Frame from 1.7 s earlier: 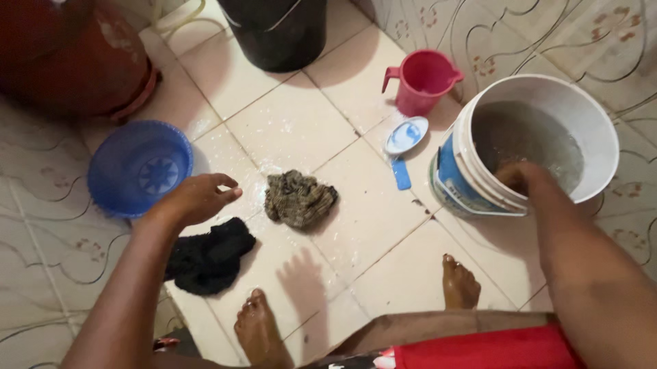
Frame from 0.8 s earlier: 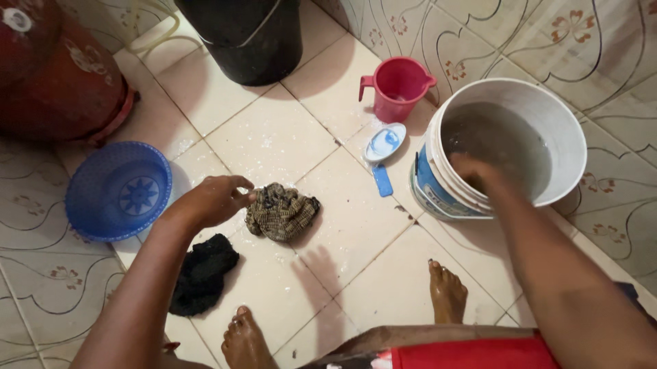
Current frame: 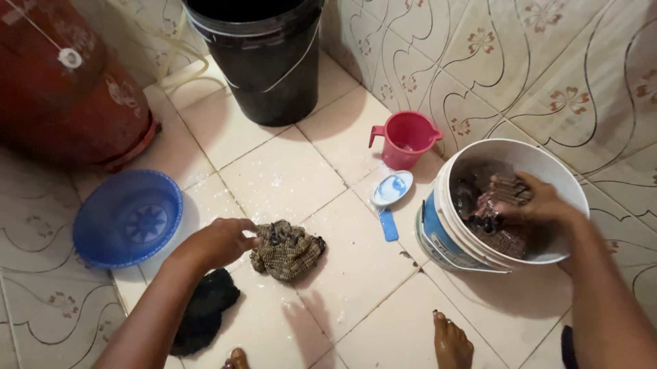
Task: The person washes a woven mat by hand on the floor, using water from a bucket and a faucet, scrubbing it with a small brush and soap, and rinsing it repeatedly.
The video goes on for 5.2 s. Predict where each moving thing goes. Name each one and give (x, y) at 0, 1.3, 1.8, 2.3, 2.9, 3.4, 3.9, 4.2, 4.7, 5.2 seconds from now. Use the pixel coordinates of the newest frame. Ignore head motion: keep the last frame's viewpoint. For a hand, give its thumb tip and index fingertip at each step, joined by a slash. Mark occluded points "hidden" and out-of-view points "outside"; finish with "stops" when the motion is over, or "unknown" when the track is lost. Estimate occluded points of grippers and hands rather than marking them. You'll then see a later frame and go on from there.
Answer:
white plastic bucket with blue label: (501, 207) (501, 207) (501, 207) (501, 207) (490, 195) (489, 197) (520, 213) (545, 245) (548, 252) (539, 257)
brown woven mat: (495, 210) (516, 125) (180, 212) (325, 244) stops
left hand: (258, 241)/(255, 232) (301, 283)/(283, 205) (171, 235)/(170, 218) (145, 253)/(123, 232) (362, 209)/(349, 187) (452, 179)/(431, 175) (484, 210)/(461, 199) (548, 247)/(512, 229) (586, 297)/(532, 267) (609, 313)/(548, 279)
right hand: (501, 211)/(522, 169) (606, 109)/(532, 81) (250, 154)/(200, 160) (326, 197)/(346, 159) (528, 227)/(540, 225) (525, 239)/(524, 234) (553, 270)/(549, 258) (571, 297)/(560, 295) (588, 308)/(612, 308) (600, 328)/(599, 324)

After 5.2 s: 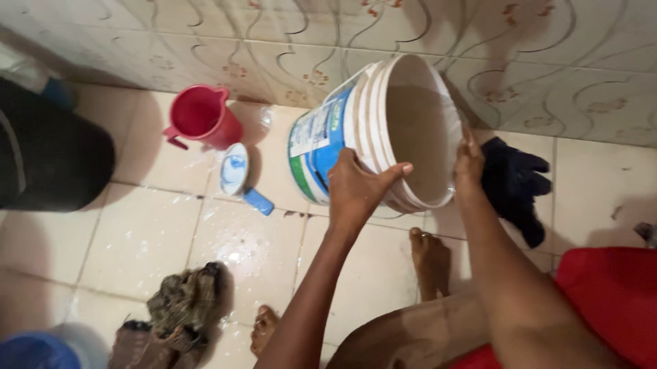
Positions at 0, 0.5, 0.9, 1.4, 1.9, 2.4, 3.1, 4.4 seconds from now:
white plastic bucket with blue label: (376, 135) (376, 129) (359, 153) (359, 148) (363, 155) (346, 175) (277, 217) (318, 150)
left hand: (409, 168)/(364, 172) (407, 159)/(362, 171) (399, 163)/(353, 181) (416, 142)/(379, 149) (412, 143)/(388, 145) (383, 160)/(362, 167) (334, 154)/(316, 166) (282, 189)/(268, 193)
right hand: (462, 141)/(463, 136) (449, 130)/(450, 113) (428, 148)/(425, 132) (421, 163)/(423, 138) (405, 176)/(403, 153) (393, 176)/(392, 155) (341, 189)/(327, 168) outside

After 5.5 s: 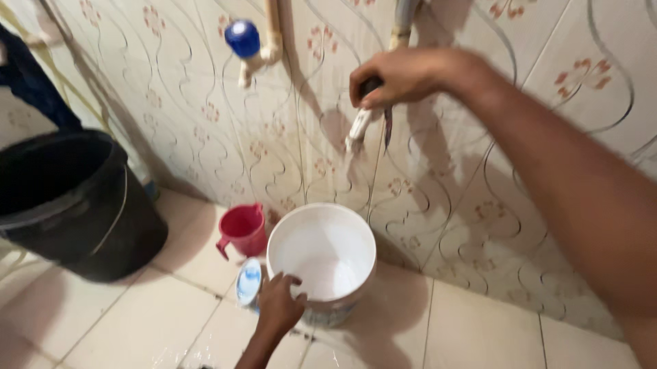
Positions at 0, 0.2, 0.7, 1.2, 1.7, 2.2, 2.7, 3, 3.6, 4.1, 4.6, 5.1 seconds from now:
white plastic bucket with blue label: (321, 261) (325, 247) (328, 241) (328, 241) (317, 268) (317, 281) (305, 344) (314, 352) (328, 244) (337, 246) stops
olive checked woven mat: outside outside outside outside outside outside outside outside outside outside outside (197, 361)
left hand: (302, 296)/(296, 280) (318, 291)/(312, 277) (333, 272)/(335, 262) (328, 216)/(333, 207) (259, 270)/(250, 257) (241, 259)/(242, 262) (246, 252)/(245, 252) (252, 267)/(250, 268) (260, 294)/(252, 293) outside/(185, 368) outside outside/(165, 361)
right hand: (363, 106)/(362, 96) (379, 120)/(363, 114) (334, 236)/(330, 219) (335, 260)/(334, 245) (329, 307)/(320, 294) (335, 289)/(333, 262) (370, 297)/(364, 288) (347, 313)/(345, 288) (309, 280)/(312, 270) (310, 268)/(313, 236) (306, 271)/(313, 237) (302, 272)/(313, 242)

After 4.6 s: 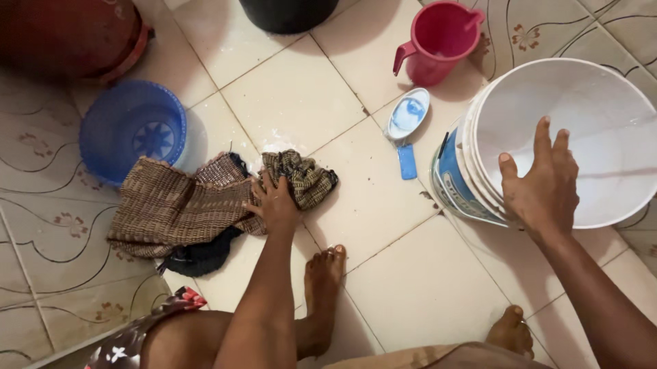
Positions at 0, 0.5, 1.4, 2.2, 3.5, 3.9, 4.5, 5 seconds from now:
white plastic bucket with blue label: (544, 146) (544, 146) (569, 142) (535, 138) (556, 140) (578, 132) (564, 132) (571, 145)
olive checked woven mat: (300, 178) (320, 177) outside (534, 152) stops
left hand: (290, 214)/(282, 181) (284, 179)/(284, 151) outside (491, 182)/(464, 140) (496, 197)/(492, 169) (517, 186)/(510, 156) (524, 194)/(526, 178) (509, 180)/(518, 142)
right hand: (502, 159)/(548, 118) (499, 158)/(542, 124) (499, 154)/(536, 127) (507, 150)/(504, 145) (602, 126)/(573, 118) outside/(628, 90) (601, 117)/(582, 111) (609, 123)/(596, 113)

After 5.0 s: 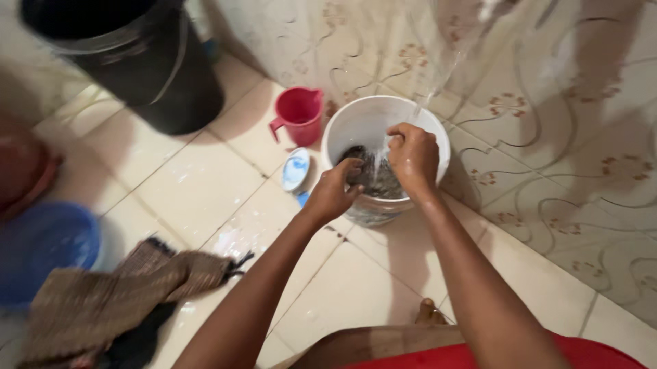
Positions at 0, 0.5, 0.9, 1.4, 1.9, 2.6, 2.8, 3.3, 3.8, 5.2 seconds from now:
white plastic bucket with blue label: (384, 160) (384, 160) (384, 160) (384, 160) (384, 160) (388, 149) (395, 148) (398, 147) (399, 146) (396, 170)
left hand: (361, 189)/(358, 163) (227, 248)/(212, 237) (226, 269)/(203, 256) (251, 252)/(234, 234) (176, 294)/(147, 271) (273, 207)/(268, 186) (358, 176)/(359, 150) (427, 124)/(429, 118) (395, 148)/(399, 142) (343, 179)/(332, 143)
right hand: (393, 139)/(386, 135) (300, 213)/(292, 207) (345, 176)/(336, 171) (414, 149)/(409, 136) (393, 169)/(398, 155) (393, 168)/(391, 165) (392, 167)/(390, 166) (393, 180)/(402, 181) (388, 175)/(394, 178) (396, 155)/(392, 144)

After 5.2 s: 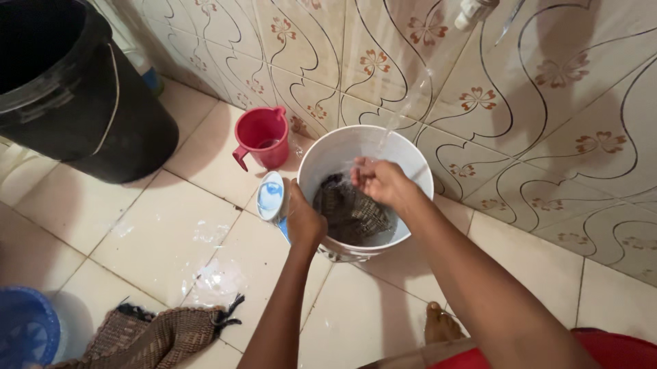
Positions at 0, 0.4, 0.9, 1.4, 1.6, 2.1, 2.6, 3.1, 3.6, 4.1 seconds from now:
olive checked woven mat: (352, 211) (352, 211) (352, 211) (354, 217) (357, 227) (338, 211) (361, 215) (351, 223) (341, 210) (341, 210)
right hand: (361, 172)/(354, 163) (358, 158)/(362, 147) (356, 177)/(353, 171) (339, 228)/(329, 198) (351, 232)/(347, 211) (376, 183)/(374, 175) (360, 183)/(359, 183) (343, 225)/(342, 207) (358, 174)/(354, 171) (361, 185)/(344, 182)

